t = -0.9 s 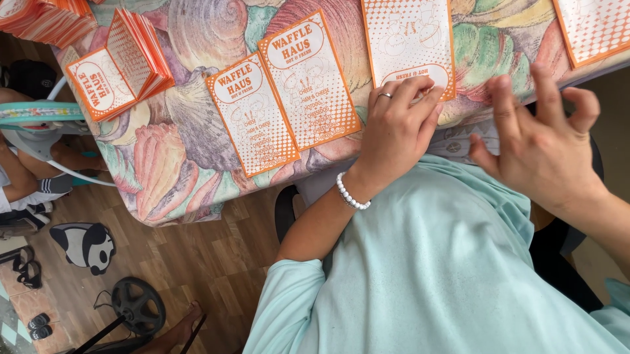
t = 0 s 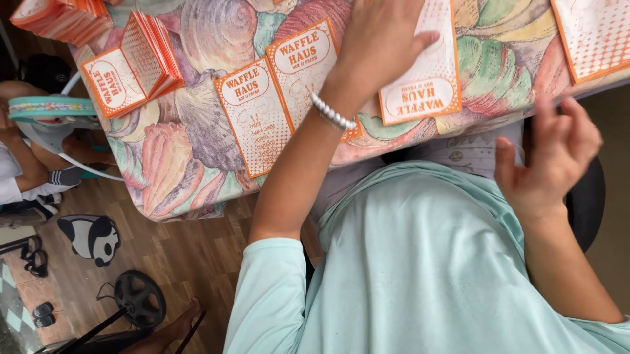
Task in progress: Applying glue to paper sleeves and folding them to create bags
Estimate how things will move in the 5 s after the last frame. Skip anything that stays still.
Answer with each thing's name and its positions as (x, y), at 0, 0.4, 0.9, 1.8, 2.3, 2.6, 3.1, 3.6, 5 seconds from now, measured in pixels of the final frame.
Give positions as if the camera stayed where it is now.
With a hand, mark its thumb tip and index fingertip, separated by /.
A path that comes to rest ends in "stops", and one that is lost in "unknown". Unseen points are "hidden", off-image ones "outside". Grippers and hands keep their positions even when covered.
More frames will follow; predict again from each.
orange and white Waffle Haus paper sleeve: (428, 79) (434, 94) (447, 93) (401, 79) (407, 77) (407, 77) (407, 77) (407, 77) (421, 75)
right hand: (503, 137)/(555, 109) (503, 128)/(602, 88) (555, 132)/(586, 58) (526, 107)/(505, 96) (527, 125)/(568, 91) (513, 99)/(516, 139) (542, 108)/(519, 126) (479, 142)/(528, 163) (528, 124)/(540, 123)

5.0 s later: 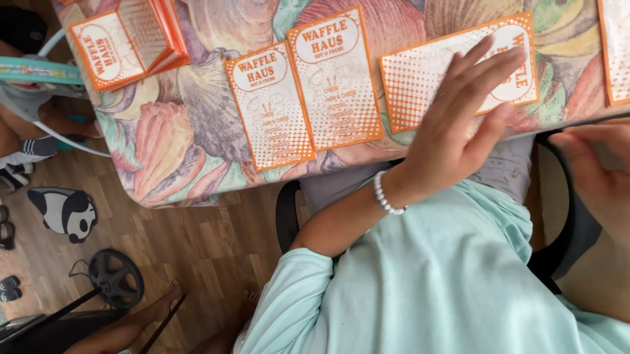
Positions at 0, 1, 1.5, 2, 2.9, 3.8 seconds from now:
left hand: (499, 106)/(515, 64) (402, 120)/(404, 64) (428, 141)/(406, 64) (426, 164)/(400, 103) (422, 171)/(395, 107) (417, 135)/(392, 93)
right hand: (555, 134)/(566, 135) (450, 131)/(443, 111) (447, 113)/(449, 112) (442, 98)/(419, 95) (391, 32)/(424, 24) (460, 52)/(477, 74)

